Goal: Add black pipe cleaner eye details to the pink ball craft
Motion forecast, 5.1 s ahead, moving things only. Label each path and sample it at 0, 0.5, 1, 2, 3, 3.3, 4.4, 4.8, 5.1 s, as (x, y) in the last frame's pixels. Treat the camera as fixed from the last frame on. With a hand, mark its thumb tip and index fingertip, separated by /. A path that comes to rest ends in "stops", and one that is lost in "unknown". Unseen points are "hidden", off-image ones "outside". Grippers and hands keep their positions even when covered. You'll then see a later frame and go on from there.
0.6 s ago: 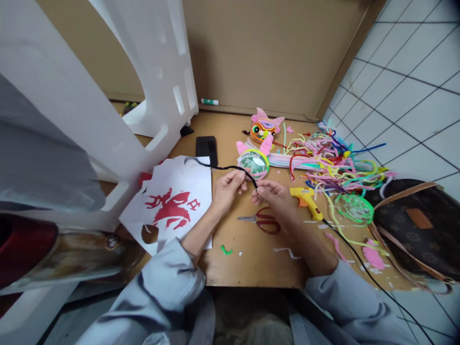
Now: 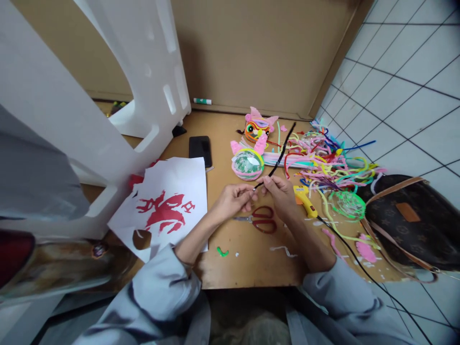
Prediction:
long black pipe cleaner: (279, 161) (279, 159) (281, 162) (281, 163) (286, 164) (296, 161) (253, 200) (263, 231) (276, 230)
left hand: (257, 192)/(257, 198) (251, 193)/(254, 196) (252, 195)/(255, 191) (253, 193)/(256, 195) (255, 189)/(251, 199) (260, 190)/(256, 203) (231, 171)/(241, 169) (250, 183)/(254, 186) (248, 182)/(251, 188)
right hand: (265, 177)/(259, 185) (262, 179)/(255, 187) (266, 176)/(258, 183) (263, 180)/(259, 192) (269, 179)/(260, 186) (285, 169)/(277, 178) (251, 208)/(257, 217) (252, 207)/(248, 209) (252, 201)/(256, 206)

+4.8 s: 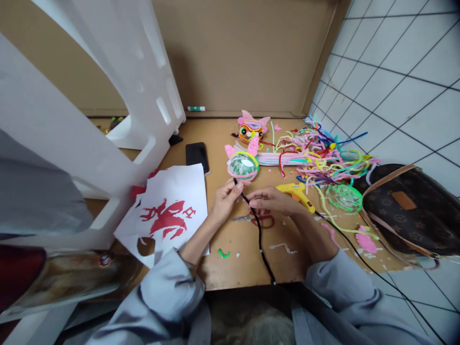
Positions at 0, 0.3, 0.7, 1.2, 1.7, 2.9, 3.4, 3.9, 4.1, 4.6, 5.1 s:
long black pipe cleaner: (259, 230) (272, 228) (275, 229) (284, 224) (278, 223) (272, 225) (268, 228) (268, 229) (267, 229) (267, 231) (260, 238)
left hand: (243, 185)/(248, 187) (241, 184)/(245, 189) (241, 186)/(245, 187) (246, 201)/(246, 200) (246, 190)/(242, 189) (246, 187)/(242, 191) (247, 192)/(242, 196) (242, 191)/(240, 195) (242, 193)/(240, 197) (241, 194)/(239, 197) (247, 187)/(243, 193)
right hand: (247, 208)/(245, 210) (247, 202)/(252, 207) (247, 199)/(251, 204) (250, 195)/(248, 203) (247, 192)/(251, 197) (248, 192)/(252, 201) (246, 195)/(251, 205) (246, 196)/(251, 205) stops

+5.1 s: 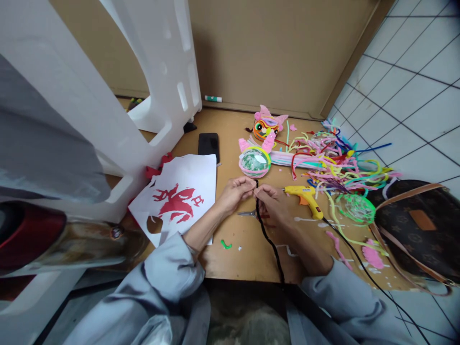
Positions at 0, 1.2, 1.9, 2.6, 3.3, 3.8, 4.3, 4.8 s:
long black pipe cleaner: (266, 236) (265, 233) (281, 233) (258, 190) (262, 193) (259, 194) (262, 192) (261, 199)
left hand: (258, 184)/(254, 189) (257, 184)/(253, 190) (257, 191)/(254, 194) (256, 184)/(252, 189) (258, 186)/(254, 190) (253, 196)/(251, 200) (257, 185)/(253, 189) (259, 190)/(254, 195)
right hand: (255, 193)/(256, 201) (255, 191)/(261, 201) (261, 199)/(267, 204) (257, 191)/(255, 196) (257, 191)/(255, 194) (259, 195)/(254, 197) (257, 190)/(254, 189) (254, 195)/(254, 199)

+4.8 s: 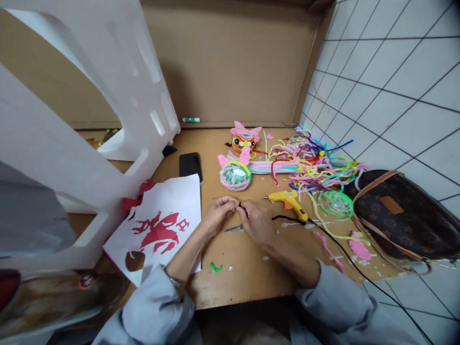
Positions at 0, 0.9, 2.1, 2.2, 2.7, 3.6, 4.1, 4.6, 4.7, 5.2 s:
long black pipe cleaner: (245, 211) (245, 208) (242, 217) (244, 212) (238, 208) (242, 205) (237, 205) (245, 203) stops
left hand: (240, 203)/(237, 208) (239, 200)/(236, 205) (236, 209)/(231, 213) (235, 204)/(231, 207) (235, 197)/(231, 201) (234, 200)/(231, 203) (232, 194)/(225, 197) (234, 195)/(231, 201) (234, 197)/(234, 202) (235, 198)/(234, 205)
right hand: (238, 209)/(240, 212) (240, 205)/(237, 203) (237, 211)/(232, 213) (239, 208)/(233, 206) (233, 205)/(235, 205) (238, 203)/(233, 200) (230, 201)/(230, 198) (239, 200)/(235, 198) stops

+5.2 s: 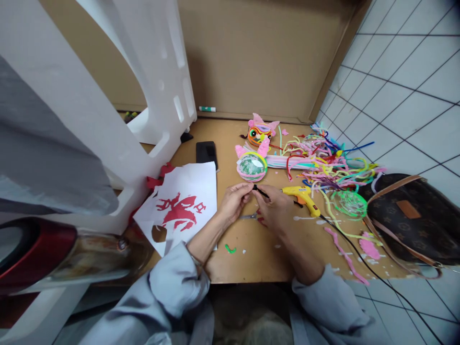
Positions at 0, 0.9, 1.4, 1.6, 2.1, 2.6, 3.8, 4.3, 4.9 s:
left hand: (256, 186)/(252, 193) (254, 189)/(248, 191) (253, 187)/(248, 191) (254, 188)/(250, 192) (257, 189)/(253, 193) (256, 196)/(251, 196) (252, 184)/(251, 191) (254, 194)/(250, 196) (254, 186)/(249, 188)

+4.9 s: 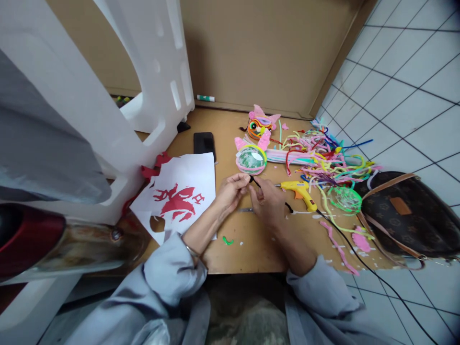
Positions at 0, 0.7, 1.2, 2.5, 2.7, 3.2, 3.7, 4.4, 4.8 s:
long black pipe cleaner: (259, 187) (265, 188) (262, 190) (276, 187) (281, 183) (303, 183) (293, 205) (293, 207) (288, 209)
red-handled scissors: (252, 210) (252, 210) (252, 210) (257, 215) (259, 218) (275, 236) (278, 231) (282, 232) (268, 234)
left hand: (254, 179)/(249, 181) (253, 177)/(250, 184) (256, 186)/(253, 189) (253, 186)/(252, 187) (254, 185)/(251, 185) (256, 183)/(252, 185) (265, 197)/(260, 198) (267, 205)/(263, 206) (262, 193)/(258, 193)
right hand: (253, 187)/(252, 180) (255, 186)/(254, 184) (253, 189)/(249, 187) (264, 216)/(254, 211) (264, 220)/(257, 215) (269, 239)/(262, 226) (268, 226)/(265, 223) (269, 222)/(269, 227) (263, 240)/(269, 227)

